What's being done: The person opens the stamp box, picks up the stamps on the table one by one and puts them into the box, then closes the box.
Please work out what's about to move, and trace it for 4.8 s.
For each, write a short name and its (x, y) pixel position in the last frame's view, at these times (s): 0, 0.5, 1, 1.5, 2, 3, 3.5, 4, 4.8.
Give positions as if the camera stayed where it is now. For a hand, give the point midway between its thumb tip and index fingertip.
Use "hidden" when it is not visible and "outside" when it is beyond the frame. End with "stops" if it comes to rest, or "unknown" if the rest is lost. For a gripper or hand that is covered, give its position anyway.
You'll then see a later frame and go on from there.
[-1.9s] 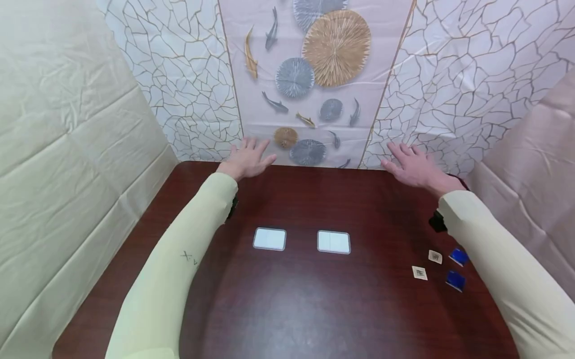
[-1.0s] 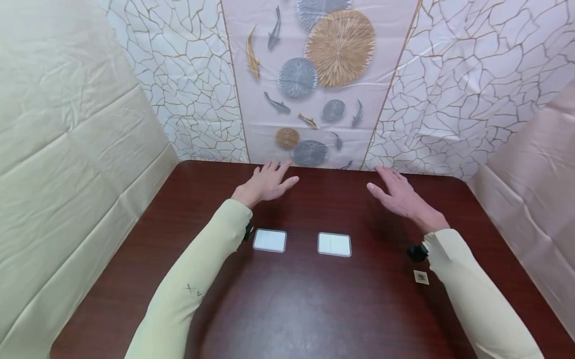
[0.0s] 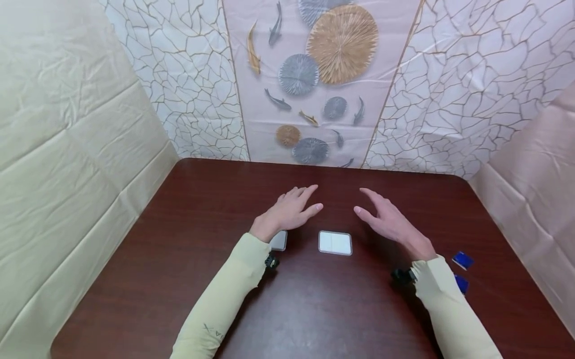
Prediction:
right hand: (362, 198) (354, 206) (348, 220) (343, 231) (341, 237) (340, 241) (339, 241) (339, 242) (343, 244)

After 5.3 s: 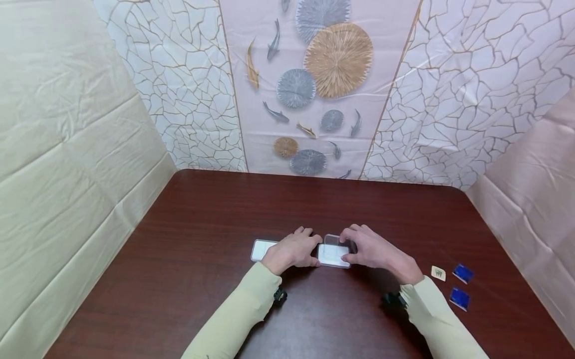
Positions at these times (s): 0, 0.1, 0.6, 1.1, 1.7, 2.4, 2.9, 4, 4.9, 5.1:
clear plastic box lid: (339, 246) (339, 245) (340, 241) (338, 236) (336, 231) stops
right hand: (347, 250) (347, 250) (348, 245) (345, 240) (343, 234) (338, 231) stops

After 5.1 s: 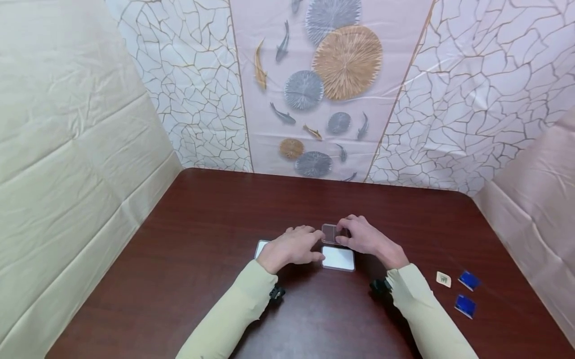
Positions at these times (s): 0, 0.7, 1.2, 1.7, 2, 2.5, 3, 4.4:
left hand: (329, 247) (323, 248) (311, 244) (298, 243) (288, 241) (275, 248) (271, 252) (269, 252)
right hand: (342, 236) (331, 235) (325, 234) (317, 236) (312, 239) (297, 246) (285, 253) (283, 256)

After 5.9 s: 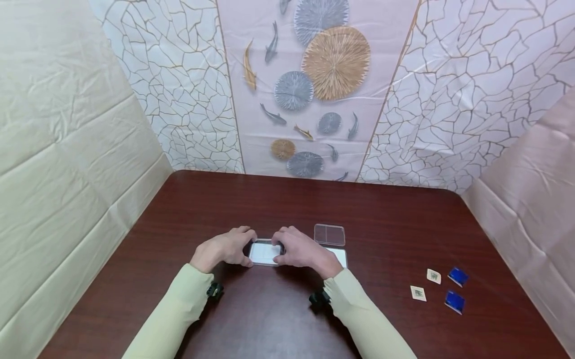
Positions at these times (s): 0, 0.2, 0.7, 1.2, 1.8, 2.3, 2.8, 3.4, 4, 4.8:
clear plastic box lid: (266, 250) (268, 248) (271, 243) (272, 239) (273, 233) stops
right hand: (279, 252) (282, 249) (283, 246) (284, 241) (284, 235) (282, 231) (280, 232) (278, 234) (279, 234) (284, 232)

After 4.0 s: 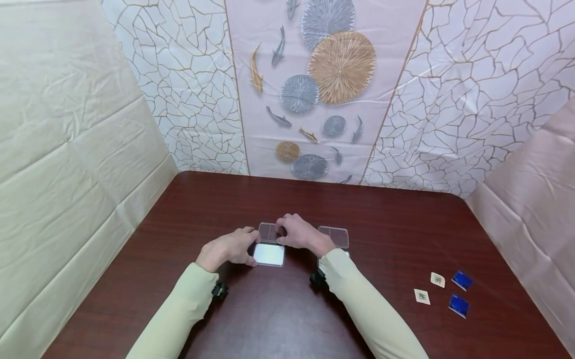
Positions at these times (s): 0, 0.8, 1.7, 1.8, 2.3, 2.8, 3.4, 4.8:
right hand: (283, 236) (288, 233) (310, 238) (314, 240) (327, 246) (341, 252) (367, 261) (417, 286)

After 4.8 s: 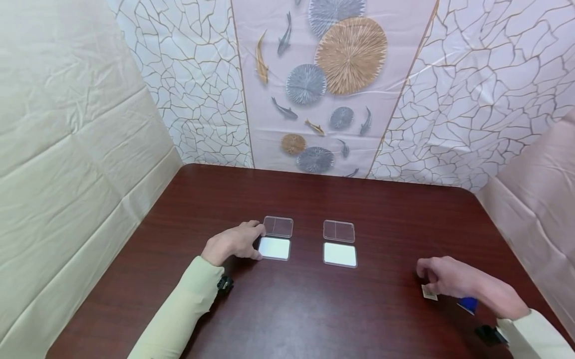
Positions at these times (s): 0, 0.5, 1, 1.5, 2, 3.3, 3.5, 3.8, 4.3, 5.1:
cream postage stamp: (429, 292) (430, 293) (430, 291) (431, 293) (431, 294) (408, 271) (402, 269) (392, 265) (372, 254) (338, 237)
right hand: (425, 283) (430, 288) (431, 289) (431, 290) (431, 289) (409, 266) (404, 263) (394, 260) (375, 250) (343, 233)

